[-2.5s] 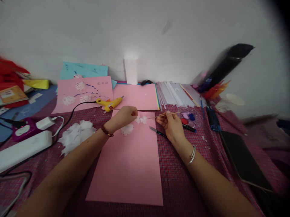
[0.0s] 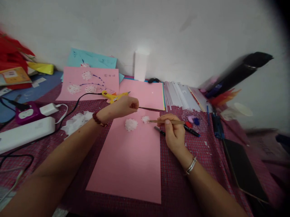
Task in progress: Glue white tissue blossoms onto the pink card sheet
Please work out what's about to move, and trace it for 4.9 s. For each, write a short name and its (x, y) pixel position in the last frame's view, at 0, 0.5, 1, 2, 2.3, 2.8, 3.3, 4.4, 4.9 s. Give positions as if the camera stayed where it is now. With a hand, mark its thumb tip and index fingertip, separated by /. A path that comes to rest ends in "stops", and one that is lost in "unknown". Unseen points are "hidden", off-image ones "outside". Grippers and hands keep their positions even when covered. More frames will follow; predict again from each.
wooden tweezers: (166, 122) (159, 123) (167, 119) (165, 118) (171, 118) (170, 121) (165, 122) (169, 120) (171, 116)
left hand: (134, 110)/(135, 111) (135, 111)/(137, 110) (134, 113)/(140, 112) (141, 123)/(141, 126) (145, 124)/(142, 128) (146, 121)/(144, 122) (139, 112)/(138, 115) (92, 100)/(93, 104) (87, 119)/(91, 116)
right hand: (166, 120)/(159, 121) (158, 123)/(152, 123) (170, 116)/(166, 117) (167, 115)/(163, 116) (174, 115)/(169, 116) (171, 117)/(165, 119) (164, 121)/(158, 121) (174, 114)/(168, 117) (172, 113)/(168, 114)

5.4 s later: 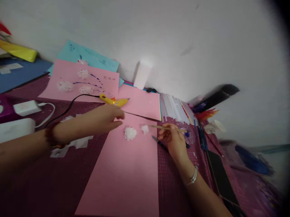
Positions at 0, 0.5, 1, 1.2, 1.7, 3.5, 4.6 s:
wooden tweezers: (167, 128) (170, 129) (169, 130) (169, 132) (167, 133) (168, 134) (167, 136)
left hand: (126, 122)/(127, 124) (146, 124)/(148, 126) (142, 124)/(140, 127) (144, 124)/(142, 127) (148, 124)/(148, 128) unknown
right hand: (173, 126)/(165, 127) (171, 127)/(166, 128) (170, 127)/(165, 129) (168, 129)/(163, 131) (164, 131)/(159, 132) (166, 131)/(162, 133) (165, 134)/(160, 136)

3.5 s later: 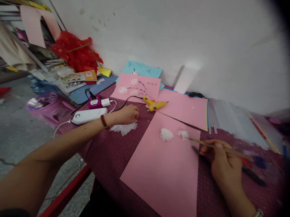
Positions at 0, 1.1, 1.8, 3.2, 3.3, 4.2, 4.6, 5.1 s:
wooden tweezers: (218, 148) (216, 149) (211, 151) (217, 150) (222, 153) (209, 150) (212, 152) (212, 153)
right hand: (215, 143)/(208, 143) (212, 145)/(204, 146) (208, 148)/(200, 148) (213, 146)/(204, 147) (216, 147)/(206, 148) (202, 147)/(196, 145) (205, 147)/(198, 146) (205, 149)/(197, 148)

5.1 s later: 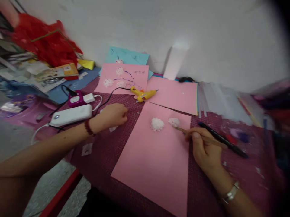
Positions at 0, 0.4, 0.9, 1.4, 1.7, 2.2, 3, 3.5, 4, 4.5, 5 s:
wooden tweezers: (200, 136) (197, 132) (199, 130) (201, 131) (195, 134) (202, 137) (189, 132) (200, 130) (197, 137) (200, 140) (178, 134)
small white tissue square: (87, 149) (87, 149) (87, 149) (87, 149) (87, 149) (87, 149) (87, 149) (87, 149) (89, 149) (120, 122) (166, 113)
left hand: (126, 115)/(123, 117) (162, 115)/(161, 118) (172, 121)/(173, 124) (171, 118)/(173, 117) (172, 118)/(173, 118) (171, 118)/(173, 118) (166, 101)/(165, 102) (106, 120)/(107, 120) (86, 149)/(84, 146) (119, 123)/(114, 124) (162, 113)/(165, 114)
right hand: (193, 134)/(187, 134) (191, 131)/(185, 130) (194, 128)/(188, 127) (196, 130)/(189, 128) (190, 131)/(183, 130) (193, 133)/(186, 131) (186, 129)/(181, 129) (204, 126)/(197, 127) (198, 134)/(189, 138) (196, 137)/(189, 137) (181, 141)/(174, 138)

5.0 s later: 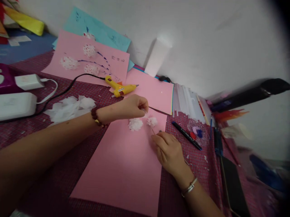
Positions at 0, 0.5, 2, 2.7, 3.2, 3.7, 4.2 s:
wooden tweezers: (155, 135) (158, 131) (184, 129) (174, 135) (162, 131) (183, 134) (189, 134)
small white tissue square: (146, 113) hidden (160, 123) stops
left hand: (141, 113)/(144, 114) (138, 115)/(139, 118) (152, 122)/(153, 123) (153, 118)/(152, 117) (149, 112)/(146, 114) (148, 110)/(147, 113) (151, 114)/(150, 116)
right hand: (158, 142)/(151, 140) (159, 137)/(153, 135) (183, 127)/(175, 128) (170, 132)/(165, 134) (162, 136)/(158, 135) (181, 130)/(174, 132) (189, 131)/(181, 132)

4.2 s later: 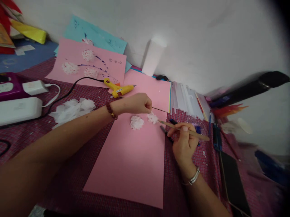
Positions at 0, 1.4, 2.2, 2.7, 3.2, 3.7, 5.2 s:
wooden tweezers: (184, 130) (175, 130) (185, 129) (170, 131) (155, 130) (158, 129) hidden
left hand: (148, 112)/(147, 115) (150, 113)/(148, 116) (147, 121)/(147, 125) (149, 118)/(148, 120) (143, 114)/(145, 116) (152, 121)/(153, 124) (86, 68)/(83, 85)
right hand: (183, 127)/(176, 128) (173, 127)/(166, 129) (186, 125)/(179, 127) (166, 129)/(162, 131) (155, 138)/(151, 137) (158, 134)/(154, 135) unknown

